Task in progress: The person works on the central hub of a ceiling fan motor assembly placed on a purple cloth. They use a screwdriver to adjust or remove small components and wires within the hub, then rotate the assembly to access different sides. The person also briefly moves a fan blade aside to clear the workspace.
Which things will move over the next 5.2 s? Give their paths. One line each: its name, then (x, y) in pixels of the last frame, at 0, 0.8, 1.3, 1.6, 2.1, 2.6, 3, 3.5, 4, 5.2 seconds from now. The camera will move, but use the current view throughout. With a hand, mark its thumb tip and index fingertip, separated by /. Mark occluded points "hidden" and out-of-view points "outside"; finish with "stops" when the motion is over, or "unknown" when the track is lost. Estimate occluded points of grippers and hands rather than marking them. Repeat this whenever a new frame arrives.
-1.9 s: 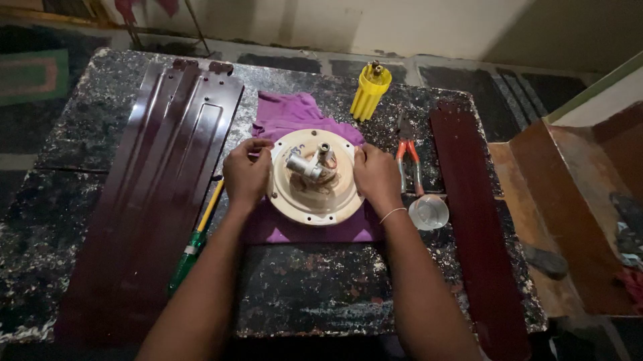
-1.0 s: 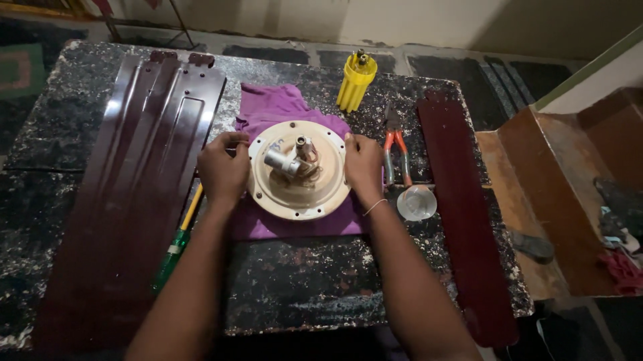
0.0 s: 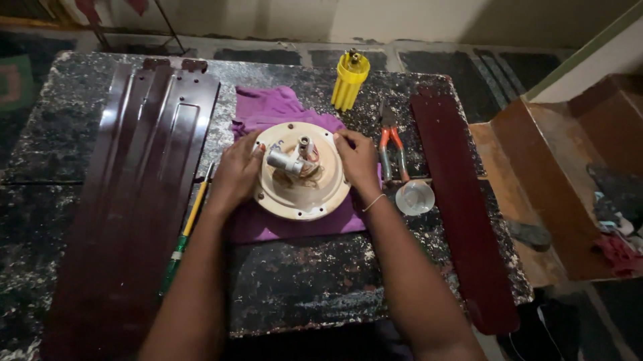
small green-handled screwdriver: hidden hidden (406, 229) (406, 229) (405, 228) (404, 187) (369, 153) (361, 159) (356, 162) (349, 172)
left hand: (262, 146)/(260, 127) (227, 131)/(230, 125) (224, 143)/(217, 135) (221, 136)/(215, 136) (232, 136)/(230, 134) (298, 179)/(280, 132) (292, 170)/(280, 131) (298, 168)/(289, 136) (292, 161)/(289, 140) (294, 173)/(292, 148)
right hand: (336, 137)/(336, 134) (374, 120)/(356, 120) (349, 127)/(337, 123) (337, 134)/(334, 129) (403, 225)/(415, 226) (396, 201)/(399, 191) (369, 158)/(371, 147) (359, 164)/(362, 150) (356, 170)/(360, 156) (349, 179)/(351, 164)

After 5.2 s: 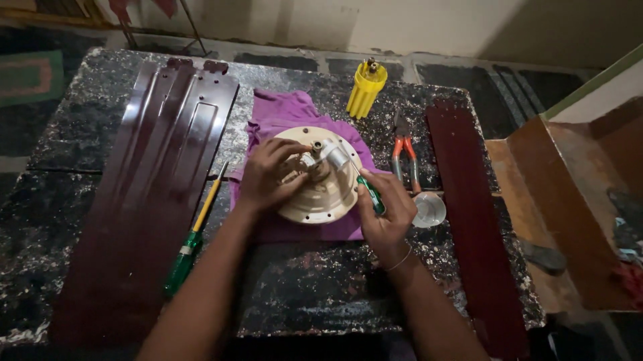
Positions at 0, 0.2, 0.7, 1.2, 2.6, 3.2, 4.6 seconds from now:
small green-handled screwdriver: (361, 178) (360, 179) (347, 185) (352, 187) (355, 181) (355, 180) (349, 185)
right hand: (361, 186)/(363, 170) (361, 187)/(364, 169) (342, 188)/(345, 182) (350, 189)/(350, 183) (355, 186)/(354, 178) (355, 186)/(354, 178) (347, 187)/(350, 183)

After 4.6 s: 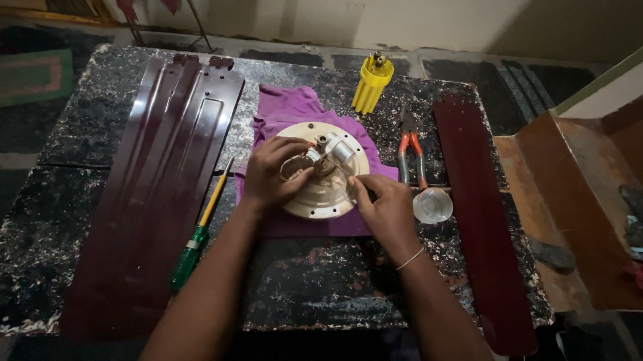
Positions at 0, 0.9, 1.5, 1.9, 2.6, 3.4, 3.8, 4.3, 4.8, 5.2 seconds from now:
right hand: (351, 182)/(354, 178) (351, 185)/(355, 177) (348, 179)/(352, 181) (346, 181)/(347, 182) (343, 183)/(351, 177) (352, 183)/(349, 179) (348, 188)/(339, 195) (345, 183)/(342, 185) (344, 196)/(350, 177) (342, 199)/(349, 176)

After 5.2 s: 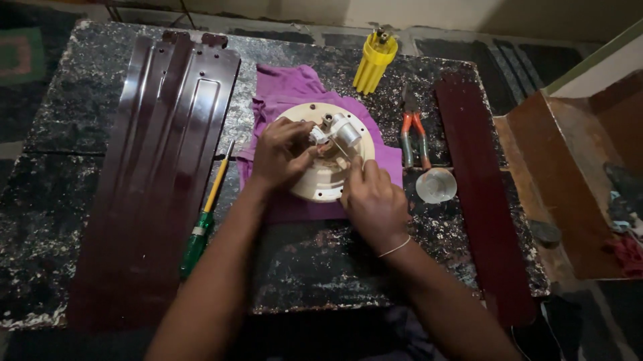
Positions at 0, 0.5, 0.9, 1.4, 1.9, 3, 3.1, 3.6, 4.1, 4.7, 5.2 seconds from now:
small green-handled screwdriver: (354, 164) (357, 161) (358, 163) (361, 169) (356, 166) (363, 164) (360, 165) (357, 163) (364, 160) (399, 148) (385, 163)
left hand: (319, 149)/(314, 124) (316, 148)/(312, 123) (317, 149)/(315, 125) (319, 150)/(316, 126) (317, 150)/(315, 128) (315, 149)/(314, 125) (313, 150)/(314, 125) (314, 149)/(313, 127) (316, 147)/(314, 125) (247, 134)/(236, 135) (210, 128)/(207, 130)
right hand: (354, 179)/(360, 156) (357, 176)/(358, 155) (353, 161)/(355, 161) (359, 173)/(349, 170) (354, 167)/(345, 168) (361, 163)/(357, 173) (358, 165)/(354, 179) (355, 168)/(355, 167) (358, 167)/(362, 155) (393, 153)/(398, 146) (384, 161)/(393, 148)

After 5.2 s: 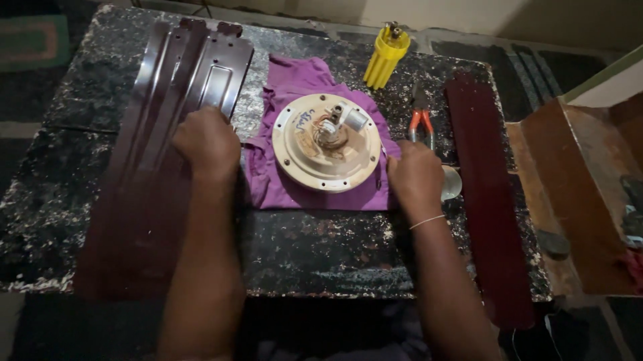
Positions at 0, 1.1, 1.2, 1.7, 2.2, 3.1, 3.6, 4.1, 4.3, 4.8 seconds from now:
large screwdriver with yellow shaft and green handle: hidden hidden (230, 128) (281, 153) (277, 152) (342, 117) (341, 126) (338, 126) (339, 126) (326, 129)
left hand: (219, 117)/(216, 119) (241, 103)/(237, 101) (230, 89)/(242, 88) (227, 96)/(242, 88) (216, 102)/(234, 107) (325, 124)/(329, 112) (322, 128)/(334, 121) (321, 128)/(331, 121) (322, 129)/(332, 123) (329, 139)/(340, 129)
right hand: (388, 159)/(398, 146) (395, 140)/(399, 135) (394, 134)/(395, 133) (295, 202)/(297, 156) (294, 188)/(301, 149) (382, 151)/(381, 129) (380, 146)/(377, 126) (378, 148)/(377, 126) (380, 150)/(373, 127) (361, 150)/(358, 129)

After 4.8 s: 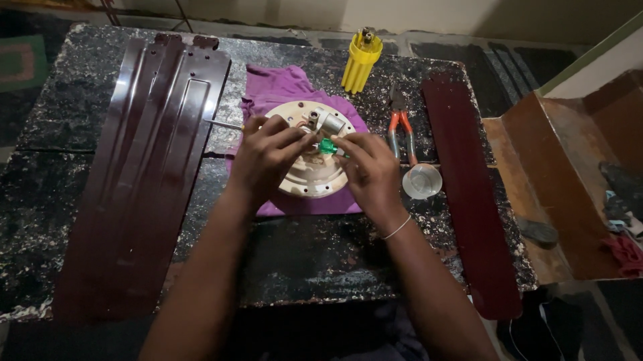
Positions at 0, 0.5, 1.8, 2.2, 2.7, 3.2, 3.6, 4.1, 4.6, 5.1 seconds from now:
large screwdriver with yellow shaft and green handle: (297, 140) (304, 139) (377, 149) (376, 172) stops
left hand: (306, 149)/(315, 138) (285, 134)/(277, 126) (306, 141)/(292, 112) (302, 150)/(302, 125) stops
right hand: (337, 158)/(332, 138) (340, 159)/(338, 138) (368, 153)/(364, 128) (370, 173)/(368, 181) (361, 170)/(362, 175) (364, 168)/(362, 174) (363, 168)/(363, 177) (365, 169)/(362, 174) stops

